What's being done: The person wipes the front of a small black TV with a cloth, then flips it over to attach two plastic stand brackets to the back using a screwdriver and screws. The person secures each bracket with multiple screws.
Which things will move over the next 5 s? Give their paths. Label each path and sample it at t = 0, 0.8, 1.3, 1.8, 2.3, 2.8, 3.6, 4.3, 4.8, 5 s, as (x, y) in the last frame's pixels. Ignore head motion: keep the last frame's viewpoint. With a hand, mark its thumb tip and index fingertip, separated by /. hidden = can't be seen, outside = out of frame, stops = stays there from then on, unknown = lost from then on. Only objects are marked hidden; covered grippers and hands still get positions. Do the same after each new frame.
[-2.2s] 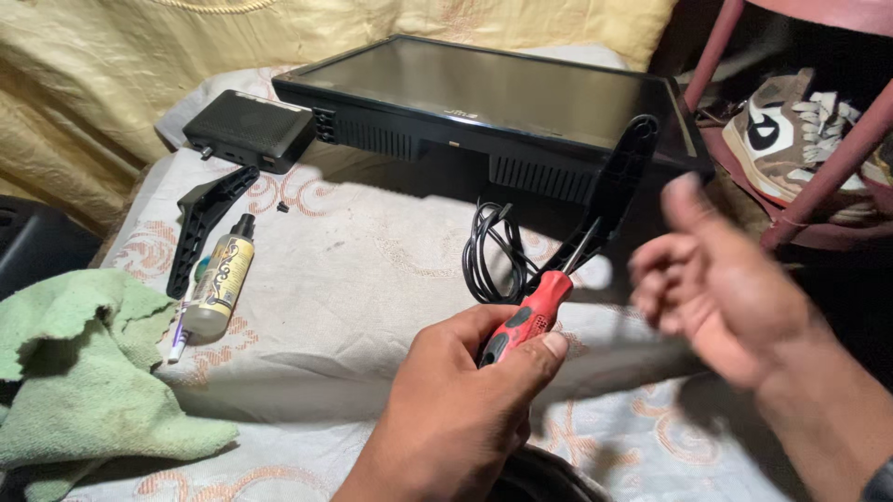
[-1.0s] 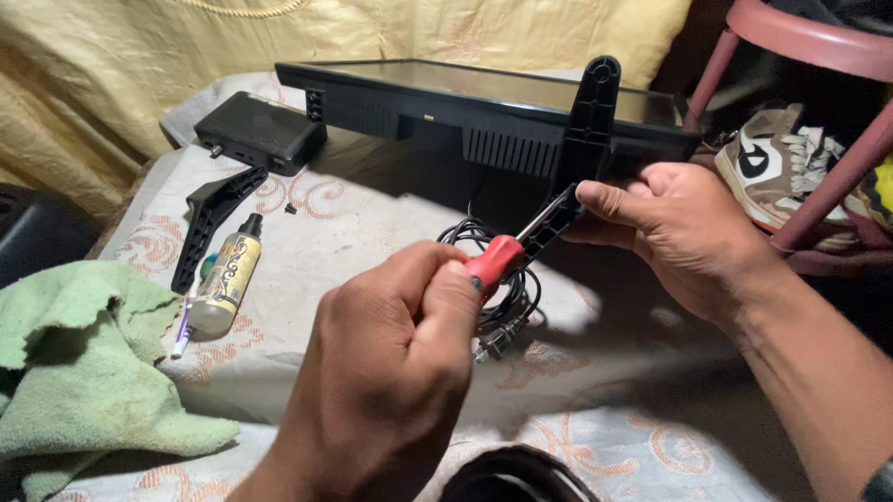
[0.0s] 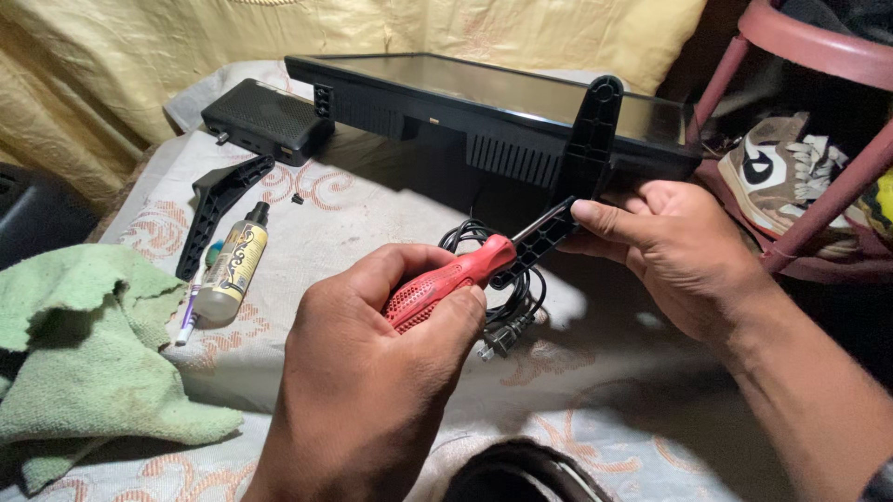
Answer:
red-handled screwdriver: (463, 273) (480, 280) (469, 278) (485, 288) (476, 288) (473, 303) (491, 293) (526, 295) (492, 334) (493, 332)
small black TV: (488, 107) (490, 112) (493, 116) (495, 120) (497, 122) (496, 124) (502, 123) (510, 130) stops
black plastic stand bracket: (579, 181) (575, 196) (575, 203) (579, 207) (578, 213) (574, 214) (576, 216) (583, 224) stops
left hand: (476, 298)/(474, 288) (465, 298)/(477, 308) (461, 324)/(463, 264) (446, 305)/(458, 289) (456, 343)/(467, 268) (436, 280)/(487, 293) (519, 315)/(517, 303) (514, 324)/(506, 307) (490, 306)/(555, 336) (503, 289)/(528, 300)
right hand: (583, 200)/(579, 203) (577, 213)/(593, 218) (582, 222)/(593, 226) (582, 228)/(588, 228) (580, 233)/(580, 228) (577, 235)/(572, 227) (577, 238)/(578, 233) (585, 246)/(580, 237) stops

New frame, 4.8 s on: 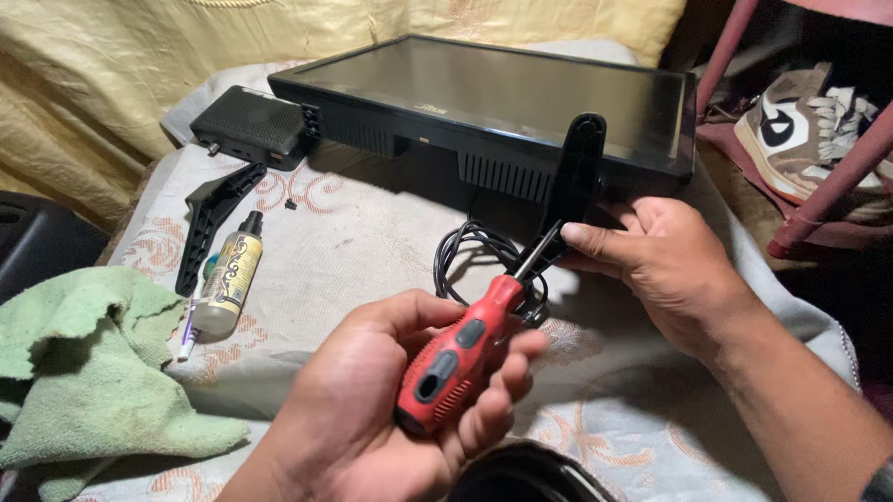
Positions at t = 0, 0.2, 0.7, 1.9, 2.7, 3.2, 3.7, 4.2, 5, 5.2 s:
red-handled screwdriver: (472, 335) (472, 333) (479, 305) (471, 311) (468, 310) (508, 269) (471, 315) (504, 280) (495, 288) (506, 280)
left hand: (468, 306)/(539, 333) (479, 288)/(508, 296) (474, 271)/(464, 321) (472, 272)/(496, 299) (463, 271)/(499, 281) (490, 318)/(493, 302) (473, 271)/(499, 292) (504, 307)/(494, 306) (506, 305)/(508, 310) (506, 313)/(492, 308)
right hand: (572, 228)/(576, 221) (577, 228)/(575, 218) (575, 228)/(584, 215) (576, 226)/(580, 214) (574, 226)/(583, 219) (579, 226)/(588, 219) stops

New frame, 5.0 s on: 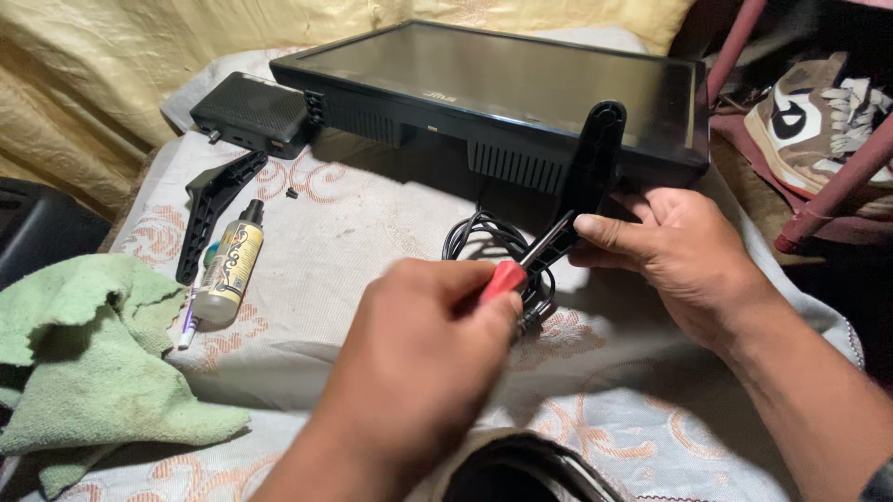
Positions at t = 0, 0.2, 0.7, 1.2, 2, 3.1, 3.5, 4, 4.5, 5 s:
red-handled screwdriver: (502, 280) (514, 272) (482, 319) (519, 284) (524, 277) (518, 281) (498, 306) (513, 277) (319, 262) (344, 243)
black plastic stand bracket: (585, 194) (582, 196) (586, 196) (586, 196) (588, 196) (586, 198) (589, 197) (595, 199) (591, 203) (596, 208)
left hand: (514, 298)/(516, 303) (514, 306)/(500, 301) (489, 266)/(510, 286) (531, 309)/(526, 302) (531, 300)/(524, 296) (543, 301)/(526, 301) (524, 266)/(536, 291) (520, 286)/(522, 267) (340, 276)/(327, 248) (345, 252)/(326, 228)
right hand: (585, 219)/(596, 215) (585, 221)/(600, 217) (588, 221)/(599, 219) (590, 218)/(605, 221) (590, 219)/(606, 219) (588, 221)/(598, 217) (590, 219)/(608, 223) (598, 219)/(597, 199) (697, 142)/(630, 152) (681, 117)/(654, 120)

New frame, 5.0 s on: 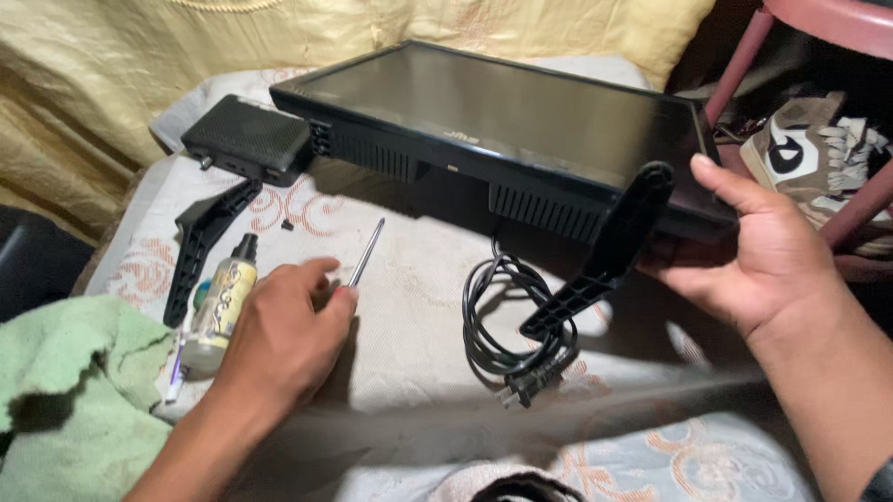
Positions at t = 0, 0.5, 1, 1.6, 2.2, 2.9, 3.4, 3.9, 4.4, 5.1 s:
red-handled screwdriver: (349, 286) (312, 325) stops
small black TV: (502, 132) (514, 144) (550, 156) (554, 158) (544, 151) stops
black plastic stand bracket: (613, 257) (623, 281) (667, 308) (661, 310) (670, 295) stops
green cloth: (77, 397) (77, 397) (77, 397) (77, 397) (77, 397) (77, 397) (77, 397) (30, 371) (41, 361) (41, 361)
left hand: (349, 292)/(328, 263) (423, 183)/(387, 181) (461, 202)/(443, 207) (447, 228)/(423, 219) (380, 272)/(392, 282) (287, 335)/(311, 337) (224, 355)/(246, 348) (193, 325)/(185, 311) (242, 330)/(206, 291) (244, 320)/(218, 298)
right hand: (698, 162)/(668, 161) (704, 194)/(695, 193) (753, 233)/(748, 227) (784, 228)/(788, 210) (770, 183)/(724, 198) (687, 146)/(667, 164) (448, 311)/(457, 278) (455, 357)/(451, 294) (459, 351)/(457, 303) (457, 350)/(457, 305)

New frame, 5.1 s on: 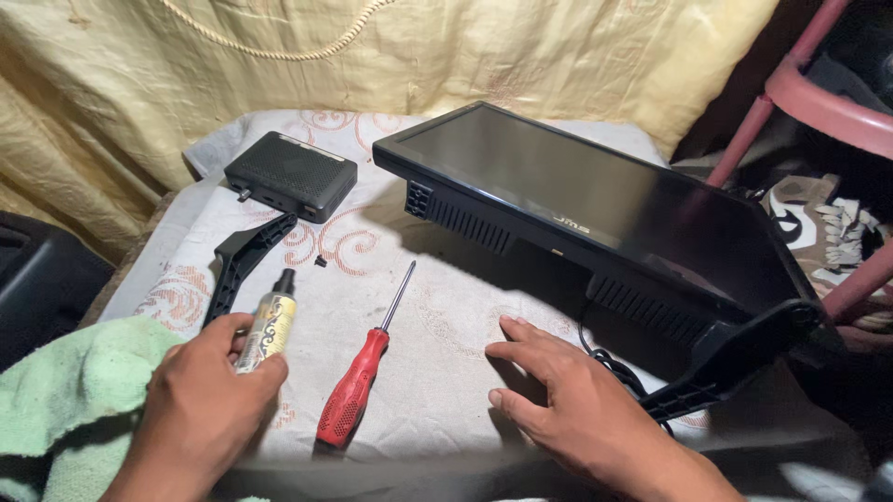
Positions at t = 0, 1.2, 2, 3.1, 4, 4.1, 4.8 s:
small spray bottle with yellow label: (268, 335) (284, 351) stops
small black screw: (320, 261) (320, 261) hidden (408, 277) (432, 278) (442, 279) (464, 296)
left hand: (282, 354)/(253, 329) (303, 254)/(300, 252) (314, 256)/(303, 254) (393, 269)/(397, 278) (349, 260)/(362, 270) (295, 237)/(306, 245) (217, 297)/(203, 273)
right hand: (496, 400)/(493, 353) (470, 344)/(471, 305) (489, 341)/(485, 331) (420, 297)/(408, 265) (438, 281)/(431, 285) (449, 282)/(442, 291) (472, 302)/(463, 310)

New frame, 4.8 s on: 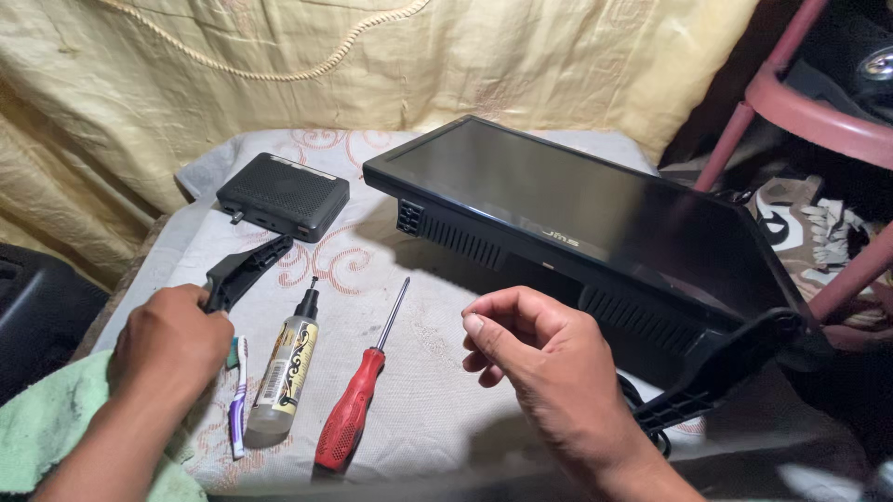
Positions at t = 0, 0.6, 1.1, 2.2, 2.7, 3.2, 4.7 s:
black plastic stand bracket: (223, 282) (296, 285) (436, 362) (459, 339) (445, 354) (422, 348) (415, 348)
small black screw: (465, 314) (472, 317) (487, 339) (457, 363) (411, 350) (401, 343) hidden
left hand: (218, 321)/(204, 297) (287, 311)/(290, 313) (410, 364)/(392, 348) (452, 375)/(450, 371) (410, 354)/(406, 349) (395, 353)/(390, 338) (419, 344)/(373, 319)
right hand: (473, 320)/(464, 328) (482, 323)/(473, 333) (496, 341)/(491, 347) (472, 365)/(461, 384) (470, 322)/(472, 337) (445, 308)/(447, 316) (432, 308)/(424, 323)

